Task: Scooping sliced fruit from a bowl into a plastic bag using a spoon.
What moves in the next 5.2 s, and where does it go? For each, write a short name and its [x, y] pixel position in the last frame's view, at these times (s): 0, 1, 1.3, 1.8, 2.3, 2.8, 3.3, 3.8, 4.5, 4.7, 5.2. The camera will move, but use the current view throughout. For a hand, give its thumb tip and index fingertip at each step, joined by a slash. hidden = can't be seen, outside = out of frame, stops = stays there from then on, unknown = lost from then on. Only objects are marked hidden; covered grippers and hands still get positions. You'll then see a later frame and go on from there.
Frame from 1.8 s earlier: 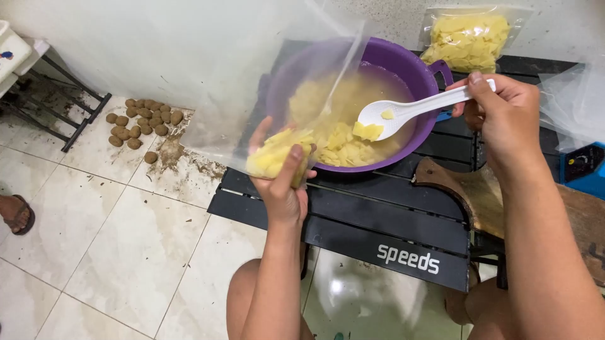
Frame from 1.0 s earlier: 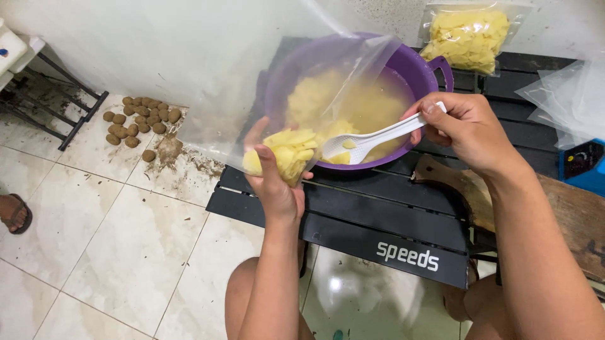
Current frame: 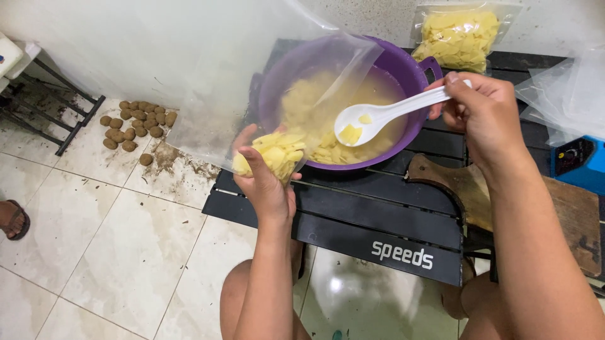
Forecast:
white plastic spoon: [395, 110] [452, 60] [484, 41] [425, 83] [377, 128] [385, 117] [393, 111] [391, 118] [391, 129] [398, 123] [389, 134]
open clear plastic bag partly filled with yellow slices: [269, 102] [275, 103] [280, 102] [344, 113] [342, 113] [345, 110] [346, 110] [343, 109] [343, 118] [353, 116] [367, 130]
left hand: [243, 149]/[257, 126] [241, 147]/[264, 126] [243, 145]/[267, 126] [275, 153]/[300, 130] [275, 157]/[291, 125] [274, 156]/[300, 132] [273, 157]/[299, 132] [270, 157]/[299, 134] [271, 160]/[296, 133] [303, 176]/[303, 131] [338, 178]/[320, 135]
right hand: [445, 75]/[424, 91] [541, 47]/[523, 46] [601, 29]/[576, 29] [522, 49]/[503, 53] [442, 98]/[422, 103] [454, 91]/[436, 92] [460, 85]/[443, 90] [456, 94]/[441, 94] [461, 100]/[442, 101] [473, 94]/[450, 98] [453, 116]/[432, 118]

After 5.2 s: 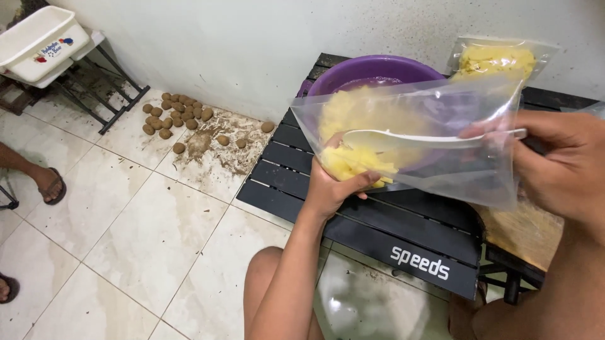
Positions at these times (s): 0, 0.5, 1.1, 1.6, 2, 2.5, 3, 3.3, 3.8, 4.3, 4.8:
white plastic spoon: [427, 142] [462, 137] [439, 141] [453, 128] [466, 112] [444, 128] [457, 120] [458, 116] [448, 98] [432, 93] [417, 103]
open clear plastic bag partly filled with yellow slices: [406, 137] [400, 123] [406, 135] [399, 133] [391, 112] [405, 113] [419, 128] [411, 136] [376, 103] [375, 102] [372, 107]
left hand: [376, 175]/[362, 137] [351, 155]/[357, 136] [353, 170]/[344, 133] [366, 176]/[352, 141] [367, 185]/[347, 129] [376, 194]/[358, 132] [374, 208]/[373, 140] [369, 188]/[366, 136] [346, 142]/[335, 114] [331, 126]/[312, 111] [331, 128]/[316, 113]
right hand: [488, 131]/[468, 132] [544, 125]/[515, 120] [510, 126]/[486, 127] [533, 119]/[513, 113] [558, 96]/[525, 94] [520, 105]/[499, 107] [532, 88]/[521, 104] [527, 88]/[518, 99] [516, 84]/[502, 88] [487, 71]/[482, 72] [465, 82]/[463, 86]

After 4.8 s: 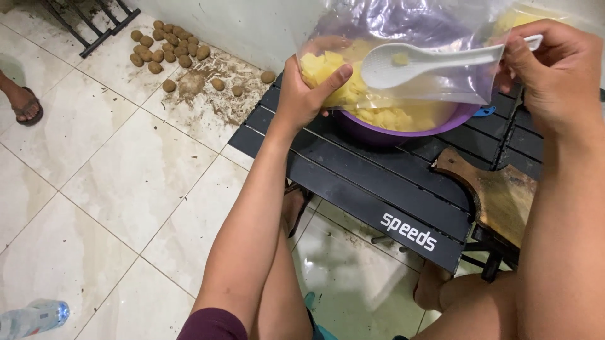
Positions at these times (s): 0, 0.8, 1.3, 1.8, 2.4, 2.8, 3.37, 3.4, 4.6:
white plastic spoon: [444, 59] [443, 81] [439, 74] [425, 74] [422, 76] [423, 77] [421, 77] stops
open clear plastic bag partly filled with yellow slices: [397, 52] [406, 65] [406, 56] [396, 50] [399, 50] [399, 51] [398, 53] [398, 53] [392, 54]
left hand: [347, 69]/[329, 53] [361, 77]/[360, 61] [362, 73]/[360, 61] [358, 70]/[349, 56] [362, 73]/[350, 59] [364, 74]/[350, 60] [364, 75]/[350, 61] [364, 75]/[350, 61] [358, 76]/[344, 63]
right hand: [508, 38]/[502, 46] [495, 64]/[490, 65] [492, 58]/[484, 59] [482, 63]/[465, 62] [480, 69]/[462, 65] [476, 68]/[462, 68] stops

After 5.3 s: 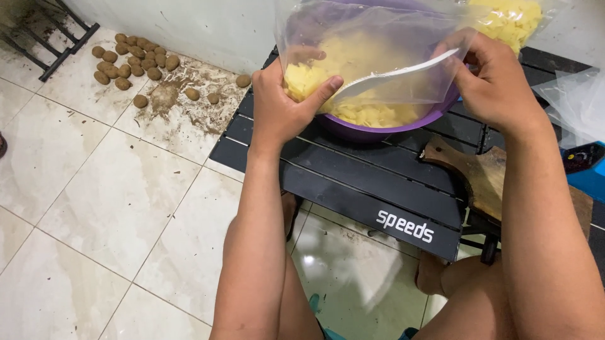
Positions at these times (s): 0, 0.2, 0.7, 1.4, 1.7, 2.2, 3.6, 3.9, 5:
white plastic spoon: [394, 73] [393, 73] [399, 71] [395, 76] [391, 76] [391, 76] [393, 74] [403, 74] [511, 22]
left hand: [341, 80]/[323, 65] [341, 80]/[323, 66] [322, 73]/[314, 60] [337, 79]/[323, 68] [341, 79]/[325, 64] [339, 78]/[323, 65] [340, 76]/[323, 63] [327, 69]/[315, 57] [331, 108]/[325, 81]
right hand: [449, 61]/[436, 59] [448, 60]/[435, 60] [459, 47]/[446, 54] [466, 53]/[442, 53] [450, 51]/[433, 54] [447, 56]/[432, 56] [450, 55]/[434, 54] [471, 55]/[455, 51] outside

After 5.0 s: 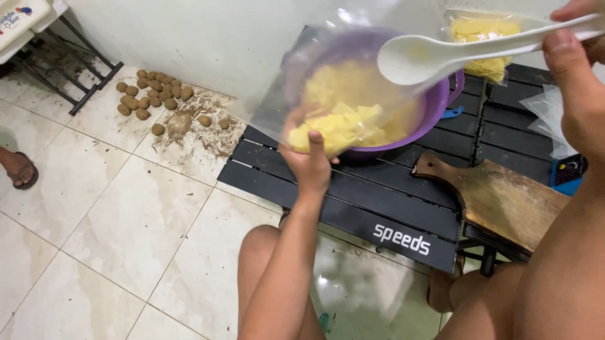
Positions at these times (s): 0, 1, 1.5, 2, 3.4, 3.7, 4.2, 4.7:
white plastic spoon: [473, 51] [463, 82] [449, 101] hidden [461, 63] [514, 22] [413, 85] [414, 91]
open clear plastic bag partly filled with yellow slices: [340, 85] [391, 95] [391, 95] [390, 99] [311, 79] [276, 76] [253, 71] [292, 76]
left hand: [315, 132]/[313, 109] [356, 160]/[347, 108] [358, 156]/[349, 117] [331, 154]/[342, 117] [285, 128]/[297, 108] [236, 127]/[268, 104] [220, 131]/[270, 100] [232, 133]/[284, 104]
right hand: [558, 33]/[553, 20] [588, 54]/[558, 46] [577, 51]/[543, 57] unknown

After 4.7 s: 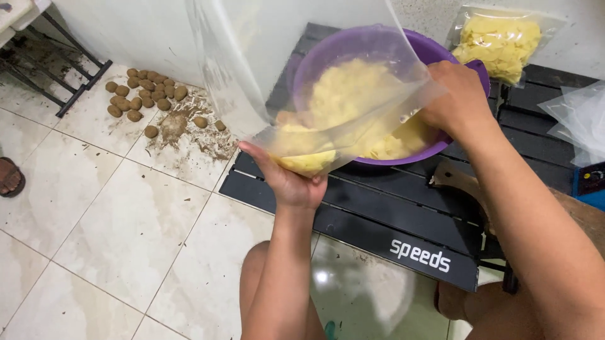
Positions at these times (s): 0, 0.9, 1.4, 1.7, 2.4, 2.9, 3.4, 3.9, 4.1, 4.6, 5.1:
white plastic spoon: [435, 98] [438, 112] [414, 122] [410, 117] [422, 114] [398, 122] [410, 115] [419, 117] [410, 129] [414, 125] [413, 120]
open clear plastic bag partly filled with yellow slices: [307, 85] [312, 81] [276, 80] [275, 79] [274, 72] [262, 71] stops
left hand: [241, 150]/[296, 116] [256, 149]/[280, 111] [244, 139]/[266, 107] [240, 135]/[256, 105] [249, 142]/[291, 119] [245, 137]/[257, 113] [248, 141]/[256, 111] [249, 140]/[262, 109] [250, 141]/[257, 112] [247, 140]/[260, 113] [247, 138]/[266, 114]
right hand: [436, 100]/[430, 99] [454, 104]/[453, 97] [421, 117]/[421, 122] [427, 109]/[425, 115] [444, 106]/[449, 102] [421, 123]/[417, 122] [448, 104]/[442, 102] [449, 108]/[451, 102] [434, 118]/[433, 115] [447, 110]/[443, 112] [449, 105]/[445, 108]

